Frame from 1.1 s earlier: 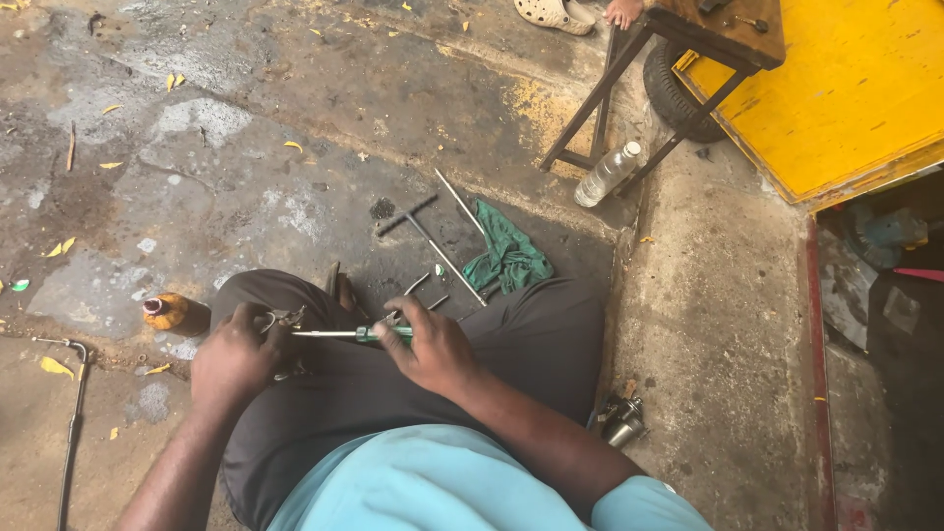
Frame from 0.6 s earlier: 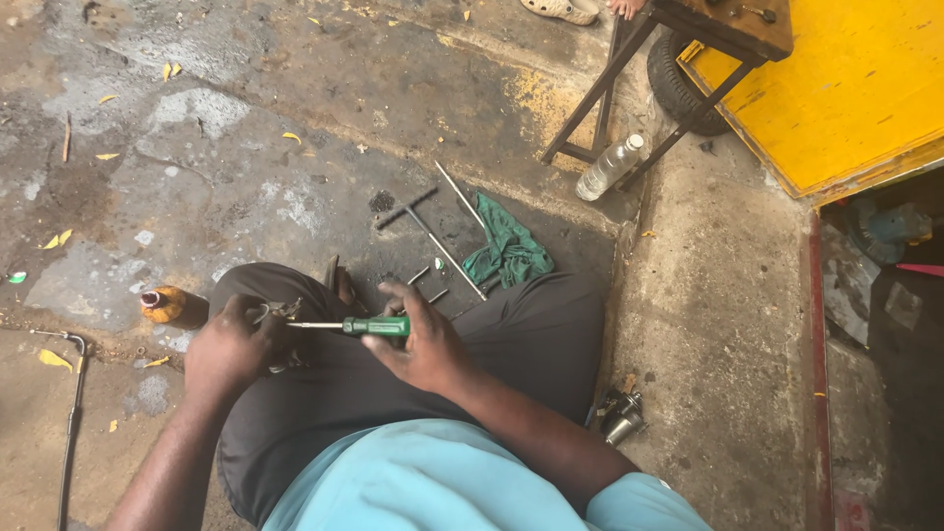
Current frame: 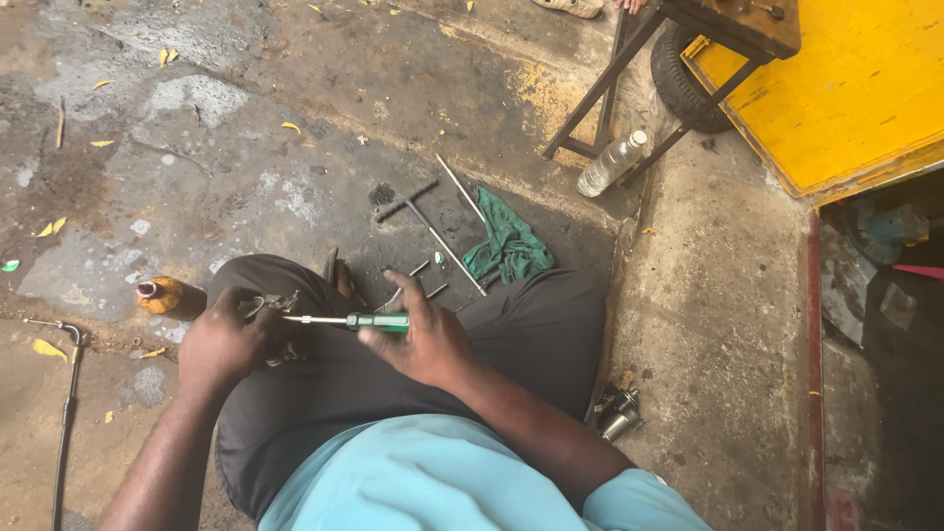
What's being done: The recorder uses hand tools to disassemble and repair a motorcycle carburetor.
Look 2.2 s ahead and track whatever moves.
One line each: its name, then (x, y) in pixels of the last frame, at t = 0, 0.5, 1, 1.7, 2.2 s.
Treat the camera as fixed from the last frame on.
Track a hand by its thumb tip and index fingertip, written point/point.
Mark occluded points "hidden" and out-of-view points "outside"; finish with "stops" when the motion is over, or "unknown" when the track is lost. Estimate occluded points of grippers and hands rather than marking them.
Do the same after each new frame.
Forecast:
left hand: (273, 308)/(250, 298) (276, 307)/(252, 297) (272, 304)/(248, 290) (268, 296)/(237, 291) (258, 292)/(240, 288)
right hand: (374, 326)/(385, 277) (372, 335)/(388, 280) (373, 321)/(384, 272) (364, 327)/(385, 263) (368, 318)/(384, 254)

